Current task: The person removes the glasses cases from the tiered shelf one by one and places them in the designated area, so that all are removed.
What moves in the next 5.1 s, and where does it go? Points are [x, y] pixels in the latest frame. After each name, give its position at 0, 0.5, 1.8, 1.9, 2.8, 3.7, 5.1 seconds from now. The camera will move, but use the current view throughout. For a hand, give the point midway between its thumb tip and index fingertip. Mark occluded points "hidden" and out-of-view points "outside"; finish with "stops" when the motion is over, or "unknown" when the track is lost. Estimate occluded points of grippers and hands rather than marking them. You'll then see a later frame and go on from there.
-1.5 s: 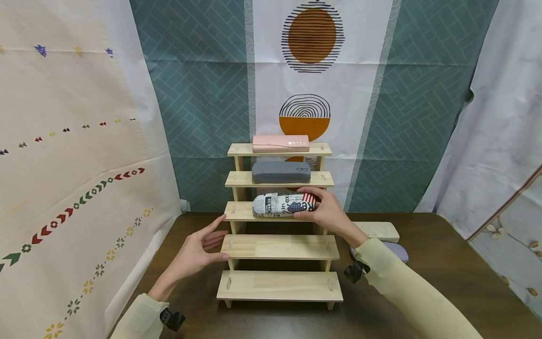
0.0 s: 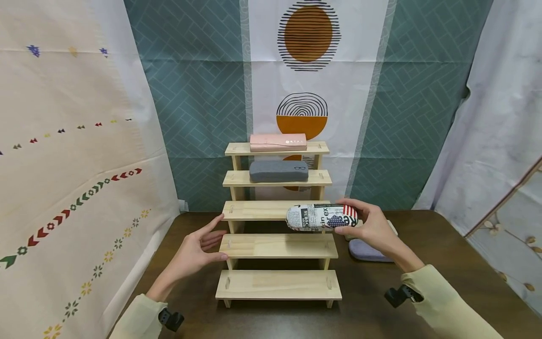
newspaper-print glasses case with flag pattern: [322, 217] [347, 227] [393, 258] [395, 260] [392, 271] stops
right hand: [333, 216] [359, 227] [406, 257] [408, 260] [405, 269] [402, 268] [399, 272]

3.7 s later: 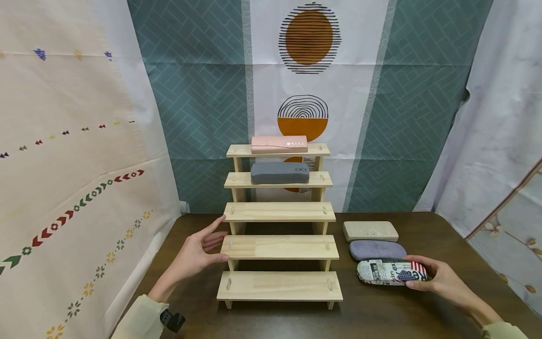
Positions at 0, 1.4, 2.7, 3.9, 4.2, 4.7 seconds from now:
right hand: [403, 269] [400, 273] [403, 273] [404, 257] [380, 246] [343, 224]

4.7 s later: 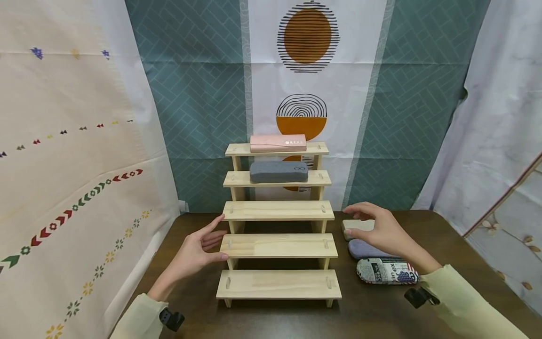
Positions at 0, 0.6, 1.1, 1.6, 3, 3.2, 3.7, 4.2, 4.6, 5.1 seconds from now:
gray glasses case: [279, 171] [279, 171] [279, 171] [279, 171] [280, 172] [280, 172] [281, 172] [281, 171] [282, 171] [290, 175]
right hand: [342, 222] [320, 194] [306, 174] [295, 169] [287, 170] [287, 171] [287, 171] [288, 169] [291, 168] [299, 172]

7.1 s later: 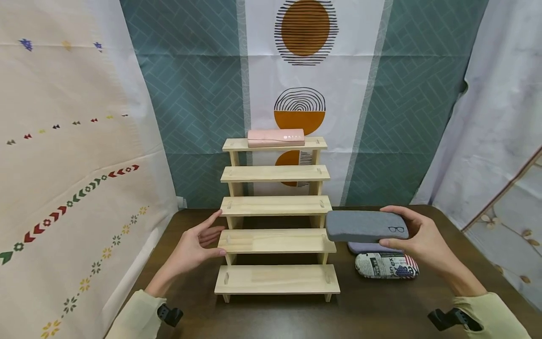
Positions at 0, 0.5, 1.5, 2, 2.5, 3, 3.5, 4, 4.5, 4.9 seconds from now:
gray glasses case: [367, 226] [388, 251] [405, 288] [406, 293] [404, 292] [402, 292] stops
right hand: [379, 226] [401, 250] [417, 282] [417, 287] [416, 288] [413, 290] [411, 290] [410, 290] [411, 290] [410, 284]

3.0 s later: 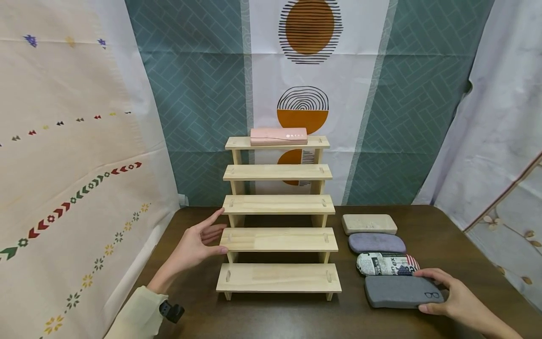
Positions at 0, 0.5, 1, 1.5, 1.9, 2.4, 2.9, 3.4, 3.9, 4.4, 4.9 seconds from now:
right hand: [414, 289] [412, 290] [412, 290] [412, 290] [412, 284] [381, 250] [341, 209] [316, 168] [303, 144] [296, 135] [289, 133]

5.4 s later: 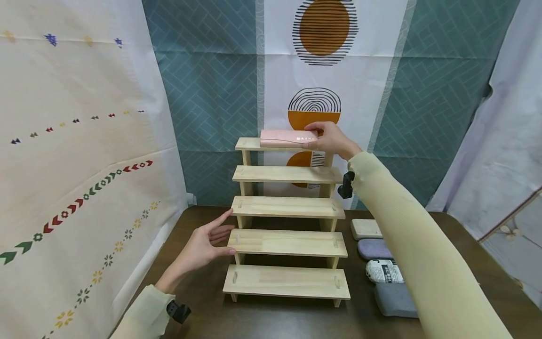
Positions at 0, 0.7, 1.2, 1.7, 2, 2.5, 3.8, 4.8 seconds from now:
pink glasses case: [289, 138] [289, 140] [293, 141] [298, 143] [304, 147] [321, 163] [391, 213] [459, 252]
right hand: [301, 137] [301, 141] [306, 139] [313, 142] [319, 146] [337, 161] [409, 214] [475, 251]

